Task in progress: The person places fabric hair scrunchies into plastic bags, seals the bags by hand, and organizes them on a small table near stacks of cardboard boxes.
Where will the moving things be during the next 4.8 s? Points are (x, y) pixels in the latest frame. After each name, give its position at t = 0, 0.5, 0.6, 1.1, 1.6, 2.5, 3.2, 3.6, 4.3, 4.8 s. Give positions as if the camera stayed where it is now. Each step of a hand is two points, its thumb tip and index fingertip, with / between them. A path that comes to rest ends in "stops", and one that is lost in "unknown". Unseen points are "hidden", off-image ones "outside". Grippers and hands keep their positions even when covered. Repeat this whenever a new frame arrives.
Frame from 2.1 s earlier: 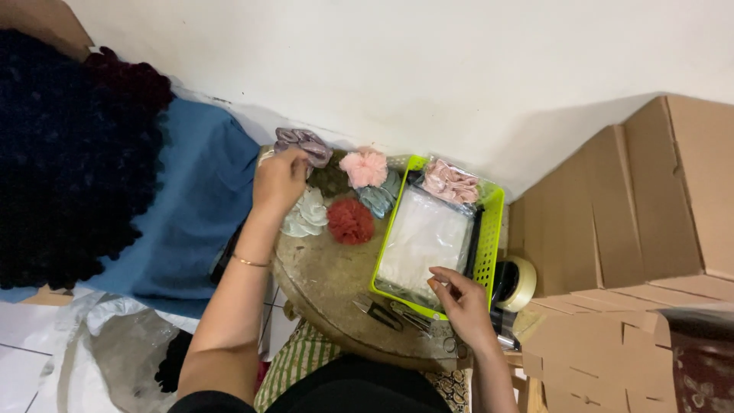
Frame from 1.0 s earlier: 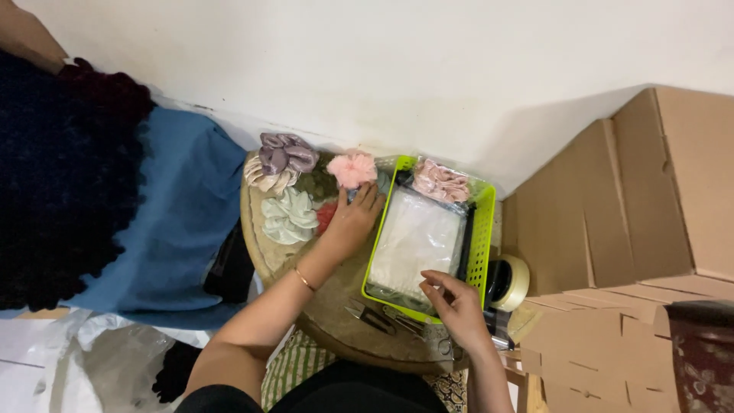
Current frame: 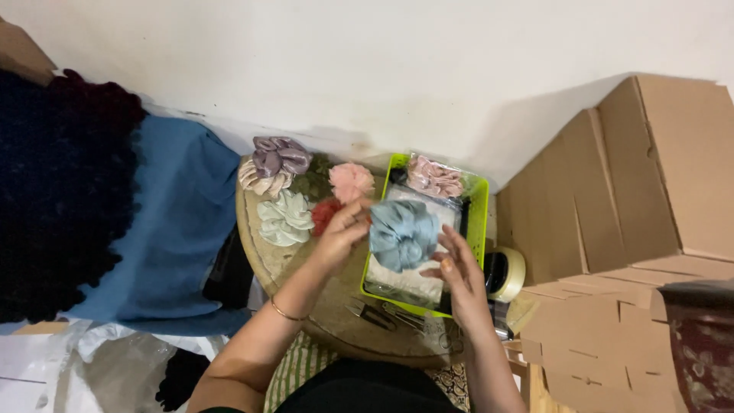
light blue satin scrunchie: (403, 234) (400, 264) (403, 267) (365, 249) (366, 293) (364, 294) (391, 348) (389, 351) (389, 349) (391, 343)
black thread snips: (373, 314) (373, 314) (373, 314) (373, 314) (396, 322) (445, 339) (426, 377) (425, 375) (412, 362) (425, 366)
left hand: (371, 222)/(379, 204) (398, 260)/(395, 228) (395, 257)/(399, 228) (367, 280)/(369, 215) (345, 297)/(373, 238) (369, 311)/(357, 259) (393, 359)/(392, 311) (385, 350)/(388, 307) (386, 351)/(388, 309) (390, 354)/(384, 301)
right hand: (443, 257)/(445, 228) (419, 256)/(428, 224) (423, 254)/(428, 226) (402, 312)/(396, 301) (363, 318)/(364, 306) (452, 330)/(427, 307) (408, 386)/(405, 359) (409, 387)/(413, 351) (419, 381)/(411, 360) (422, 383)/(414, 350)

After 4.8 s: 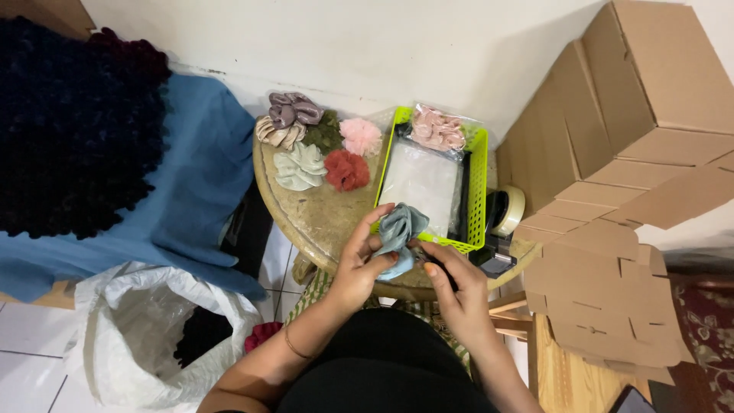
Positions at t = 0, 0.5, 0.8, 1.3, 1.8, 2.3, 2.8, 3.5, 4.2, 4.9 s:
black thread snips: (431, 260) (433, 257) (437, 267) (426, 262) (438, 276) (431, 267) (447, 271) (437, 265) (442, 281) (438, 285)
left hand: (399, 256)/(392, 208) (394, 252)/(391, 206) (405, 256)/(390, 205) (407, 257)/(391, 206) (404, 265)/(399, 212) (411, 253)/(401, 209) (408, 260)/(396, 227) (404, 265)/(410, 258) (396, 263)/(406, 273) (408, 265)/(399, 271)
right hand: (429, 266)/(420, 245) (437, 264)/(427, 247) (433, 273)/(426, 251) (431, 266)/(428, 251) (431, 279)/(424, 254) (429, 273)/(424, 252) (442, 276)/(435, 253) (439, 273)/(432, 251) (439, 291)/(430, 265) (446, 290)/(432, 270)

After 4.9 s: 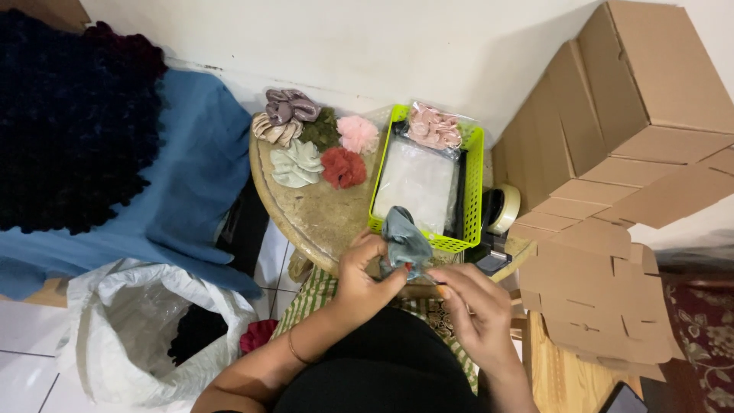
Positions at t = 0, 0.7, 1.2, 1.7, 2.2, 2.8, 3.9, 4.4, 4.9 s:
light blue satin scrunchie: (405, 243) (405, 245) (410, 245) (407, 245) (413, 248) (417, 251) (414, 251) (415, 250) (422, 255)
black thread snips: (436, 283) (451, 275) (434, 302) (427, 278) (431, 265) (440, 298) (435, 289) (442, 280) (451, 296)
left hand: (406, 264)/(397, 269) (401, 274)/(391, 253) (403, 274)/(397, 214) (407, 264)/(400, 214) (412, 273)/(400, 216) (403, 282)/(404, 222) (414, 276)/(403, 215) (411, 277)/(406, 223) (405, 284)/(413, 249)
right hand: (444, 288)/(430, 268) (455, 282)/(445, 262) (414, 302)/(407, 277) (431, 284)/(423, 264) (438, 275)/(430, 256) (424, 300)/(417, 273) (442, 296)/(432, 279) (450, 289)/(441, 271) (444, 302)/(434, 276)

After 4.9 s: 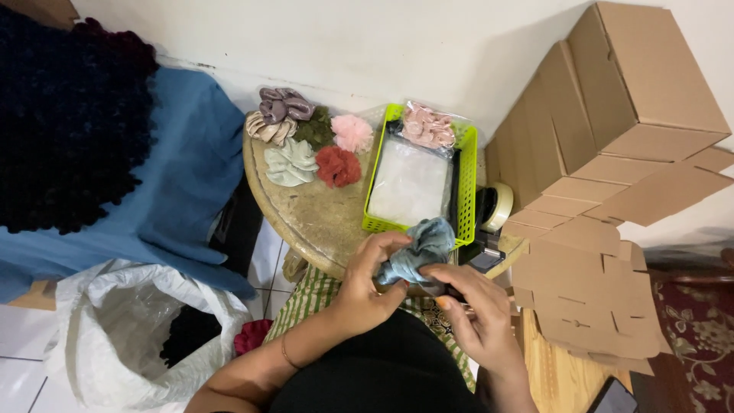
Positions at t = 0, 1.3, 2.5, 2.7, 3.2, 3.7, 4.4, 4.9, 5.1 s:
light blue satin scrunchie: (419, 252) (415, 264) (424, 303) (413, 282) (412, 268) (410, 249) (415, 223) (425, 222) (431, 214)
black thread snips: (448, 293) (449, 284) (452, 288) (448, 286) (430, 281) (434, 278) (482, 275) (474, 254) (456, 253)
left hand: (401, 281)/(410, 247) (403, 279)/(390, 283) (424, 297)/(427, 237) (418, 288)/(409, 222) (414, 281)/(408, 220) (411, 264)/(404, 209) (412, 249)/(412, 190) (414, 246)/(415, 178) (415, 237)/(409, 169)
right hand: (441, 298)/(431, 273) (452, 293)/(444, 268) (451, 294)/(439, 268) (449, 294)/(438, 268) (435, 290)/(427, 269) (440, 286)/(435, 263) (474, 283)/(474, 252) (460, 256)/(456, 229) (443, 256)/(444, 228)

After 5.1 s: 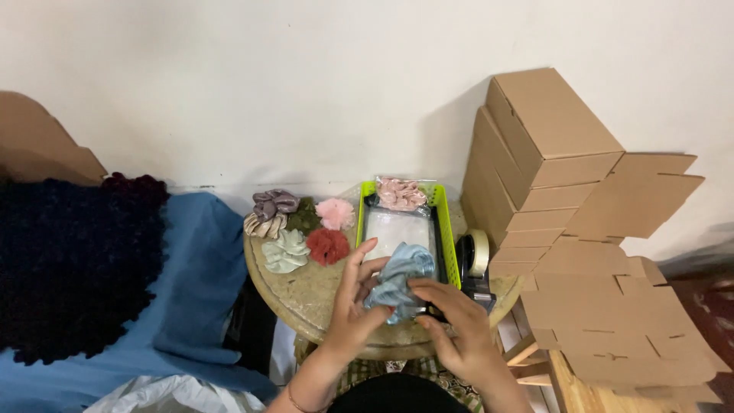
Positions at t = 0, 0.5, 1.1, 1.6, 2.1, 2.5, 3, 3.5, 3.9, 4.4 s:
black thread snips: (429, 310) (434, 303) (442, 299) (426, 291) (422, 295) (423, 290) (438, 291) (419, 318) (427, 303) (445, 307)
left hand: (391, 302)/(374, 243) (400, 274)/(381, 237) (403, 293)/(391, 250) (399, 294)/(389, 248) (390, 283)/(373, 246) (396, 294)/(376, 247) (397, 300)/(379, 251) (396, 289)/(376, 252) (400, 298)/(380, 254) (395, 310)/(378, 251)
right hand: (418, 315)/(413, 289) (427, 308)/(424, 283) (442, 305)/(436, 284) (421, 296)/(413, 275) (416, 293)/(405, 280) (425, 291)/(416, 280) (434, 297)/(426, 275) (414, 323)/(403, 304) (431, 310)/(423, 291) (432, 304)/(424, 286)

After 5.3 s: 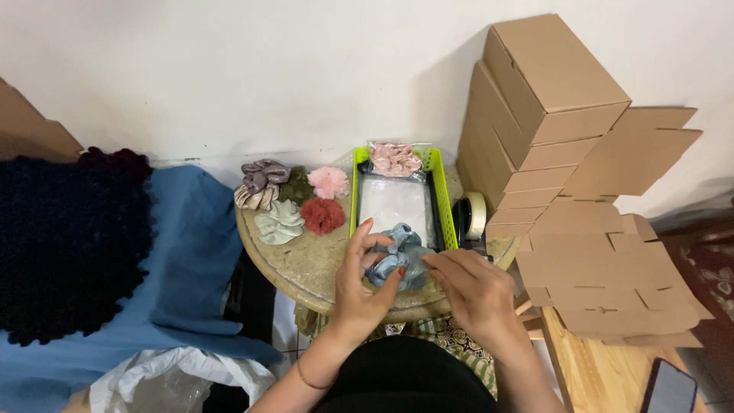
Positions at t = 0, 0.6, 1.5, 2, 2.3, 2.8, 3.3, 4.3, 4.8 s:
light blue satin scrunchie: (400, 256) (405, 260) (405, 264) (397, 252) (403, 263) (414, 267) (409, 258) (404, 247) (405, 248)
black thread snips: (431, 267) (452, 271) (452, 288) (435, 278) (438, 268) (433, 274) (437, 293) (439, 284) (430, 298)
left hand: (398, 270)/(370, 221) (397, 278)/(368, 222) (395, 282)/(369, 224) (397, 277)/(388, 242) (379, 275)/(366, 231) (411, 269)/(407, 233) (399, 262)/(395, 227) (407, 278)/(389, 229) (395, 262)/(385, 223)
right hand: (434, 272)/(428, 256) (451, 276)/(441, 257) (451, 293)/(438, 275) (432, 285)/(418, 269) (437, 273)/(424, 257) (427, 274)/(417, 259) (426, 296)/(414, 280) (435, 288)/(423, 268) (421, 302)/(407, 284)

